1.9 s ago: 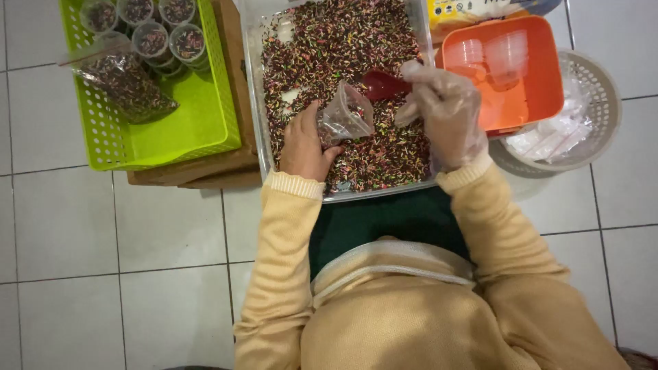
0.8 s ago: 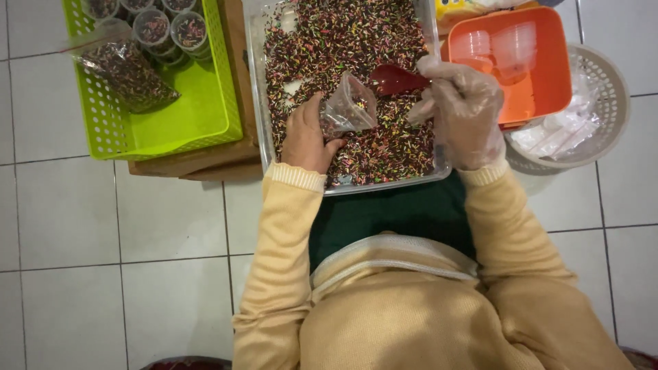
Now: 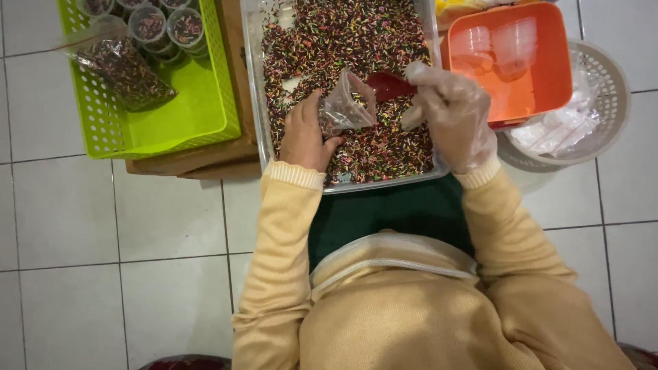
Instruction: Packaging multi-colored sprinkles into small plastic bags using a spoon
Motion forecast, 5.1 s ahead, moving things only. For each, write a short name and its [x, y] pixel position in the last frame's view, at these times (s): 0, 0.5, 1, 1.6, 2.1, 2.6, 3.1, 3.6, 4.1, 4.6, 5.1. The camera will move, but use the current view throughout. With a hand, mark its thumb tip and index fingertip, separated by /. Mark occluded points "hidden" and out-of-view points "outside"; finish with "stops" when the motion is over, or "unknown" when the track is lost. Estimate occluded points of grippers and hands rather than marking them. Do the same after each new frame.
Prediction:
dark red plastic spoon: [392, 86] [384, 76] [392, 87] [398, 72] [397, 80] [392, 71] [397, 76] [393, 74] [399, 75] [391, 71] [398, 70]
right hand: [432, 78]/[408, 78] [427, 88]/[414, 75] [428, 76]/[408, 76] [423, 75]/[414, 69] [424, 72]/[415, 67] [418, 74]/[408, 65] [429, 71]/[416, 70] [415, 78]/[405, 73] [427, 74]/[417, 70] [406, 78]/[399, 72] [428, 70]/[417, 68]

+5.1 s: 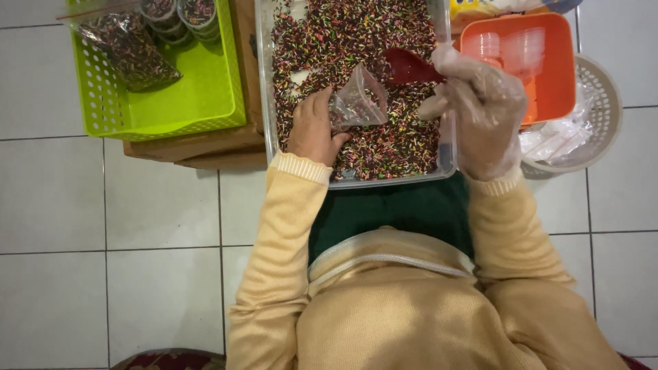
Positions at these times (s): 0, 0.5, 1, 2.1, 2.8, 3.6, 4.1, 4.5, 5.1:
dark red plastic spoon: [413, 68] [403, 75] [409, 74] [410, 64] [410, 113] [414, 157] stops
small clear zip bag: [359, 99] [360, 100] [360, 100] [358, 96] [346, 74] [374, 115] [354, 161] [359, 161] [340, 126]
left hand: [349, 138]/[327, 88] [349, 139]/[328, 89] [350, 138]/[328, 89] [340, 131]/[329, 86] [355, 114]/[339, 77] [378, 146]/[358, 93] [364, 168]/[345, 110] [379, 186]/[351, 125] [357, 167]/[326, 120]
right hand: [448, 68]/[437, 65] [427, 76]/[418, 70] [449, 73]/[434, 72] [455, 72]/[436, 66] [422, 130]/[422, 77] [375, 68]/[376, 68] [374, 259]/[348, 150] [392, 161]/[435, 141] [430, 83]/[426, 95]

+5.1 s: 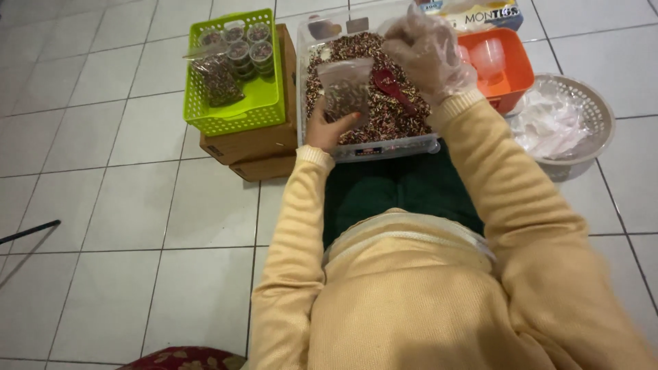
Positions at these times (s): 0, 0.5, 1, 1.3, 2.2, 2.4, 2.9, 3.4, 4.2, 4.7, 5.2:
dark red plastic spoon: [392, 89] [387, 82] [385, 73] [384, 68] [379, 40] [366, 56] [384, 53] [394, 65] [395, 76] [381, 67] [390, 69]
small clear zip bag: [345, 91] [338, 79] [347, 93] [347, 98] [355, 109] [361, 113] [364, 112] [369, 103] stops
left hand: [358, 116]/[338, 94] [354, 101]/[327, 82] [350, 110]/[336, 98] [351, 114]/[335, 102] [356, 122]/[343, 90] [355, 123]/[349, 96] [366, 131]/[354, 98] [363, 102]/[369, 99] [358, 104]/[364, 97] stops
right hand: [393, 33]/[392, 42] [405, 100]/[409, 93] [406, 79]/[404, 77] [407, 66]/[399, 65] [399, 50]/[389, 30] [384, 64]/[377, 54] [400, 61]/[390, 56] [412, 74]/[407, 77] [409, 84]/[406, 88] [403, 70]/[391, 71] [409, 75]/[400, 72]

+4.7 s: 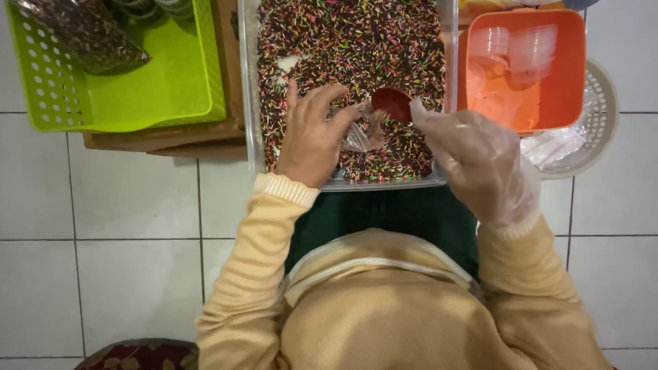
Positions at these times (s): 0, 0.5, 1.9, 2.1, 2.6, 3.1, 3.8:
dark red plastic spoon: [395, 105] [405, 94] [400, 95] [406, 95] [406, 93] [386, 113] [395, 107]
right hand: [430, 124]/[411, 117] [432, 110]/[419, 102] [412, 116]/[407, 104] [433, 118]/[422, 104] [426, 113]/[417, 113] [416, 134]/[402, 129] [413, 134]/[403, 122]

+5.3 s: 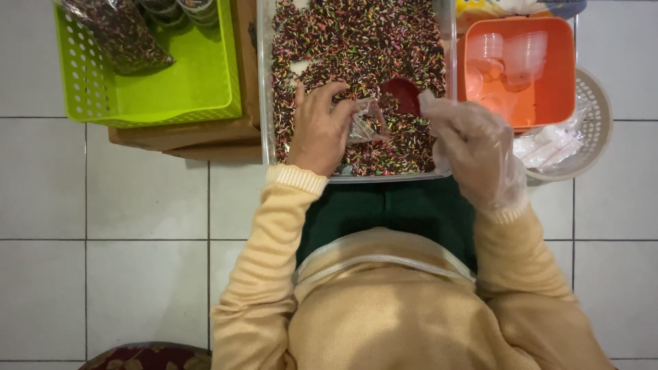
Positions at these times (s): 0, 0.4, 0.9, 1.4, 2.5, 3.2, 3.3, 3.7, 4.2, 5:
right hand: [430, 116]/[420, 107] [418, 111]/[407, 110] [434, 113]/[413, 105] [436, 100]/[419, 99] [436, 108]/[418, 101] [428, 113]/[418, 114] [424, 106]/[417, 110] [432, 111]/[420, 108] [414, 117]/[408, 114] [416, 114]/[407, 109]

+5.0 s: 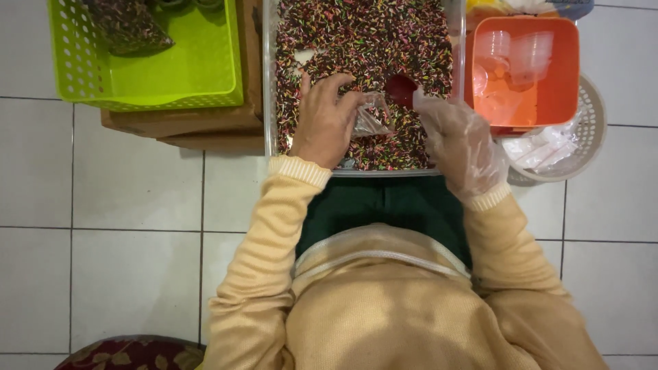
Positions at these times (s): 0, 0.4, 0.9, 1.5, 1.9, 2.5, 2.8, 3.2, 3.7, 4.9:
dark red plastic spoon: [403, 90] [409, 87] [404, 88] [410, 83] [408, 90] [406, 83] [415, 104] hidden hidden outside
small clear zip bag: [371, 115] [371, 115] [371, 115] [371, 114] [371, 113] [364, 113] [357, 119] [390, 155] [445, 208] [421, 358]
left hand: [353, 107]/[360, 101] [353, 107]/[359, 102] [354, 107]/[361, 102] [353, 106]/[360, 102] [353, 107]/[360, 101] [345, 105]/[353, 100] [327, 92]/[327, 89] [347, 106]/[340, 106] [386, 244]/[377, 102] [427, 320]/[407, 287]
right hand: [423, 109]/[413, 103] [437, 109]/[430, 101] [422, 106]/[416, 106] [432, 101]/[424, 102] [434, 103]/[425, 98] [429, 100]/[419, 98] [425, 122]/[425, 92] [401, 212]/[406, 151] [413, 266]/[432, 212] outside

